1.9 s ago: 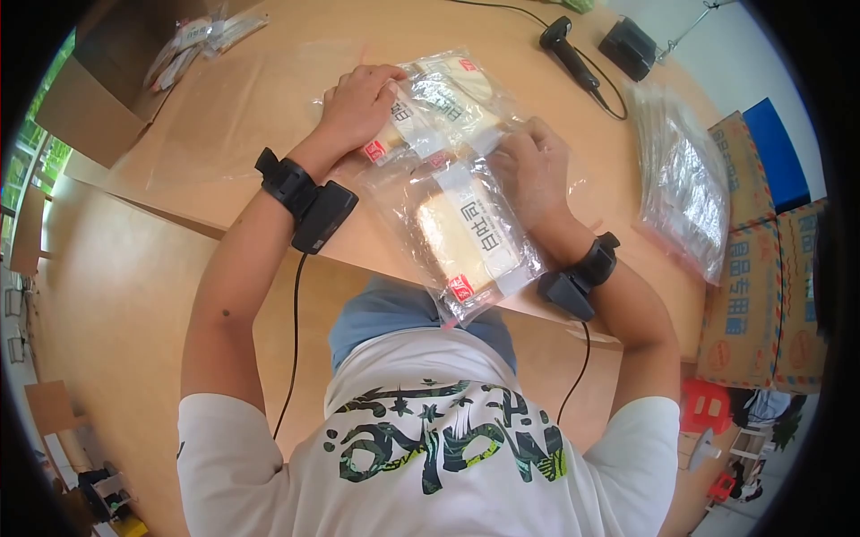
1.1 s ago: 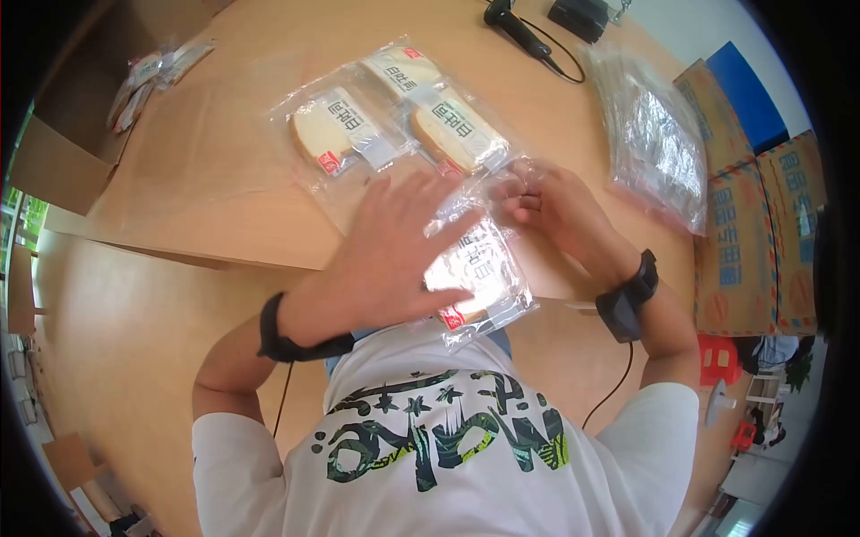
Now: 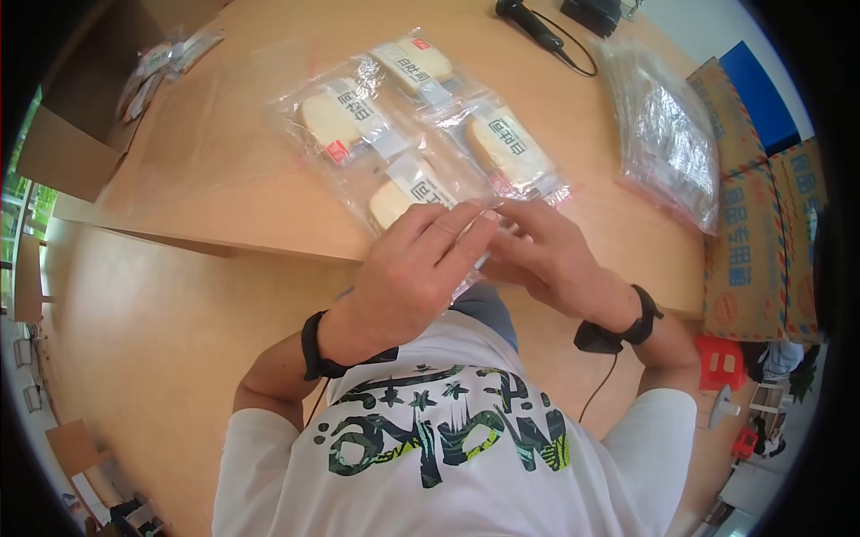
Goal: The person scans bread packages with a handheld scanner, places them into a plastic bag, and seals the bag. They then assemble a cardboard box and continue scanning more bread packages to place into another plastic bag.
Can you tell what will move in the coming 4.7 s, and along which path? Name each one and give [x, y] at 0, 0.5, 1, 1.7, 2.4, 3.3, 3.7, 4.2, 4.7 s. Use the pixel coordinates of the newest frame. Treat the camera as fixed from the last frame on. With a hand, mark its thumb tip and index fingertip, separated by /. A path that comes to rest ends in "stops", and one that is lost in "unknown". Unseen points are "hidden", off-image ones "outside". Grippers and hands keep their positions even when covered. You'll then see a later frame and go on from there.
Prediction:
clear zip bag filled with four toast packs: [419, 154] [422, 159] [425, 150] [418, 166] [418, 172] [418, 171] [415, 180] [403, 181] [404, 183]
left hand: [459, 261]/[484, 213] [456, 300]/[448, 207] [503, 232]/[532, 176] [427, 258]/[456, 192] [483, 314]/[500, 281] [462, 350]/[470, 305] [317, 268]/[326, 251] [362, 313]/[361, 282] [329, 283]/[310, 241]
right hand: [497, 273]/[479, 241] [542, 212]/[546, 142] [551, 217]/[552, 166] [522, 283]/[522, 237] [524, 242]/[526, 218] [505, 304]/[522, 239] [511, 287]/[499, 258] [510, 282]/[500, 267] [508, 290]/[499, 277]

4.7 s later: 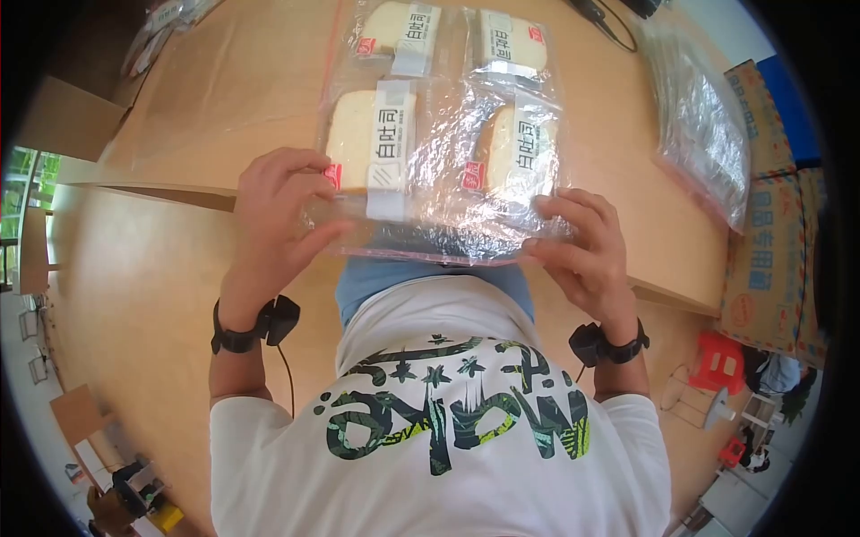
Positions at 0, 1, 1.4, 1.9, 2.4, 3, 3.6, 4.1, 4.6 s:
clear zip bag filled with four toast packs: [441, 128] [453, 107] [451, 119] [456, 116] [466, 112] [461, 110] [515, 116] [522, 155] [648, 110]
left hand: [347, 236]/[328, 188] [347, 217]/[337, 215] [407, 259]/[416, 246] [399, 247]/[400, 241] [403, 207]/[397, 206] [337, 224]/[358, 218] [465, 212]/[466, 199] [417, 172]/[440, 103] [431, 85]/[451, 36]
right hand: [541, 257]/[535, 241] [565, 218]/[568, 214] [545, 244]/[548, 232] [547, 241]/[554, 231] [556, 212]/[576, 216] [577, 217]/[582, 201] [501, 212]/[501, 156] [562, 241]/[562, 208] [715, 201]/[724, 170]

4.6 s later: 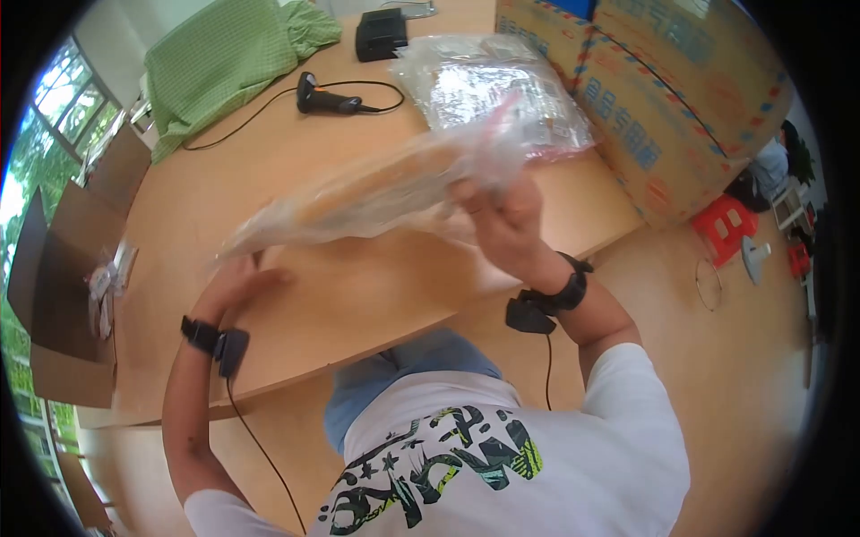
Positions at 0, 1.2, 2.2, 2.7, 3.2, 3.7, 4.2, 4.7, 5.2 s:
clear zip bag filled with four toast packs: [383, 185] [489, 85] [495, 92] stops
empty clear zip bag with red strip: [168, 322] [168, 322] [168, 322] [168, 322] [183, 318] [184, 244] [195, 226] [224, 224] [272, 253]
wrapped toast slice: hidden hidden hidden [120, 271] [120, 271] [120, 271] [120, 271] [120, 271] [252, 236]
wrapped toast slice: hidden hidden hidden [92, 291] [92, 291] [99, 279] [133, 258] [155, 242] [155, 242]
wrapped toast slice: hidden hidden hidden [85, 324] [85, 324] [99, 311] [112, 300] [150, 294] [150, 294]
left hand: [281, 277]/[274, 231] [498, 111]/[505, 87] [455, 163]/[484, 141] [186, 232]/[174, 214] [178, 246]/[163, 225] [105, 277]/[91, 283] [151, 285]/[136, 268] [232, 302]/[215, 258] [269, 286]/[248, 245]
right hand: [447, 204]/[431, 175] [552, 92]/[542, 92] [552, 129]/[553, 100] [421, 205]/[403, 182] [242, 282]/[219, 261] [252, 227]/[245, 209] [256, 214]/[253, 197] [309, 230]/[306, 217] [347, 198]/[346, 193]

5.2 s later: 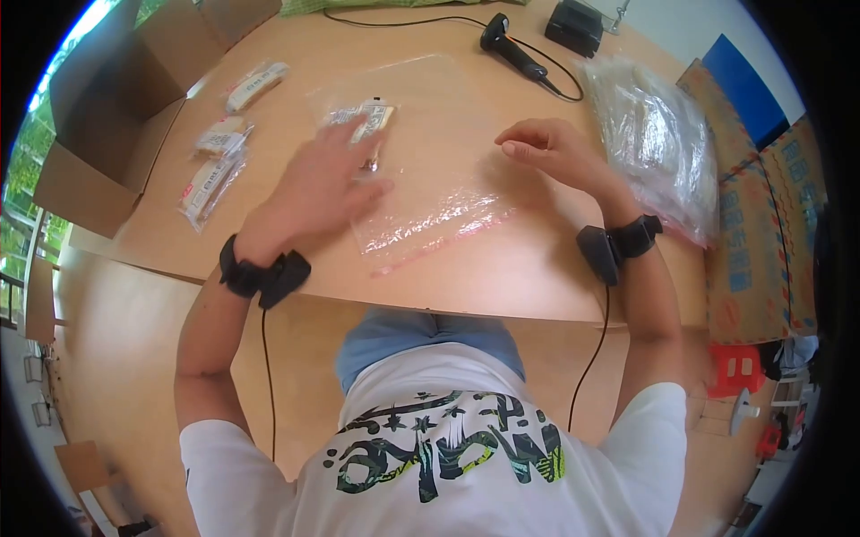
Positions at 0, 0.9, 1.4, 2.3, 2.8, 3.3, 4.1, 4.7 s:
empty clear zip bag with red strip: [414, 161] [404, 165] [404, 165] [404, 165] [393, 144] [403, 157] [331, 106] [353, 124]
wrapped toast slice: [359, 132] [482, 125] [458, 216] [472, 111] [543, 165] [510, 238] [494, 154] [426, 154]
left hand: [381, 192]/[378, 138] [426, 65]/[448, 76] [445, 128]/[451, 132] [417, 85]/[421, 86] [439, 210]/[428, 197] [443, 166]/[435, 165] [439, 101]/[445, 100] [389, 117]/[392, 117]
right hand: [508, 153]/[502, 147] [546, 114]/[524, 111] [509, 169]/[481, 176] [546, 136]/[502, 117] [600, 173]/[588, 171] [564, 250]/[545, 238] [559, 154]/[546, 155] [497, 66]/[515, 52]

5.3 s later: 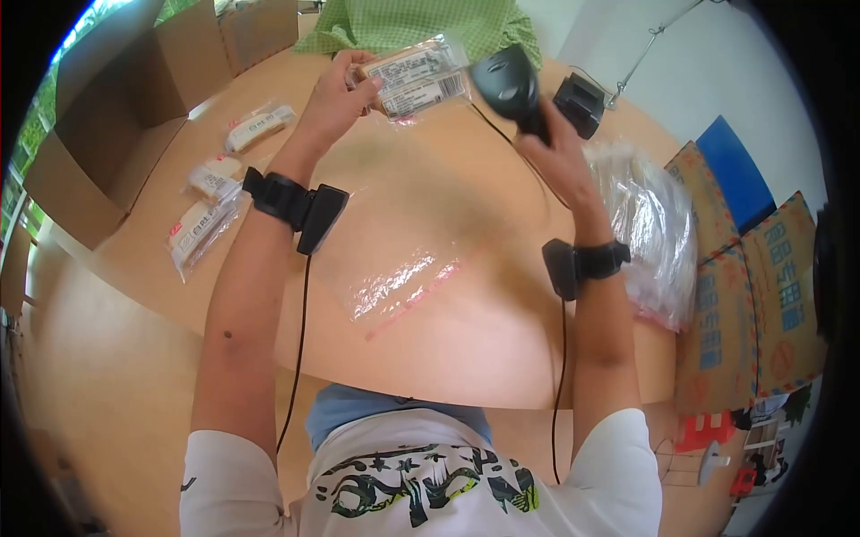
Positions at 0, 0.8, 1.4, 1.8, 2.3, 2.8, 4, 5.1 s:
wrapped toast slice: [417, 78] [412, 81] [430, 132] [434, 147] stops
wrapped toast slice: [259, 128] [259, 128] [259, 128] [259, 122] [266, 70] [338, 97] [374, 128] [471, 140]
black handheld barcode scanner: [516, 94] [492, 110] [516, 101] [515, 96] [510, 96] [493, 103] [467, 128] [546, 82]
left hand: [380, 80]/[369, 65] [380, 84]/[374, 70] [401, 117]/[390, 100] [268, 133]/[260, 122] [241, 82]/[259, 78] [326, 92]/[331, 81] [366, 128]/[373, 103] [197, 186]/[218, 158]
right hand: [519, 132]/[524, 98] [485, 141]/[490, 131] [501, 127]/[510, 122] [503, 124]/[513, 123] [501, 127]/[507, 120] [487, 145]/[488, 119] [472, 170]/[472, 144] [527, 116]/[536, 108]

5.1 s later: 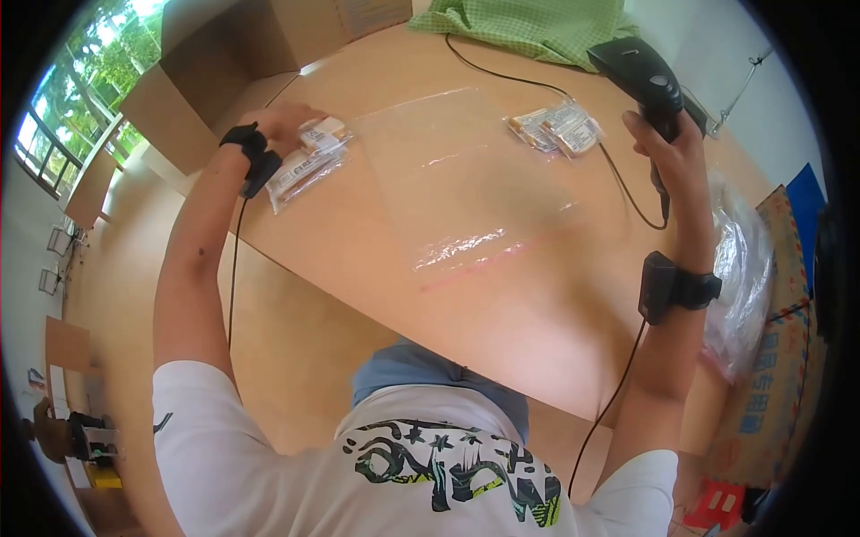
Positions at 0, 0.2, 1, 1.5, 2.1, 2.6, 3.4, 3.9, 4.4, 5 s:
wrapped toast slice: [324, 133] [336, 132] [509, 94] [514, 100] [515, 89] [544, 112] stops
wrapped toast slice: [306, 172] [306, 172] [306, 172] [306, 172] [306, 172] [306, 172] [314, 96] [497, 124] [494, 129] [469, 103]
black handheld barcode scanner: [645, 85] [612, 96] [624, 126] [596, 135] [635, 114] [673, 108] [632, 117] [612, 142] [575, 149] [632, 122]
left hand: [304, 133]/[328, 110] [307, 138]/[322, 114] [473, 95]/[478, 89] [483, 103]/[490, 95] [486, 87]/[489, 90] [482, 94]/[460, 66] [293, 105]/[311, 95] [470, 123]/[477, 100] [473, 130]/[478, 107] [446, 106]/[448, 91]
right hand: [625, 114]/[635, 110] [602, 129]/[612, 109] [616, 159]/[620, 130] [585, 170]/[591, 147] [617, 143]/[625, 132] [648, 133]/[653, 127] [614, 152]/[621, 140] [605, 178]/[611, 150] [573, 187]/[576, 154] [620, 160]/[639, 124]

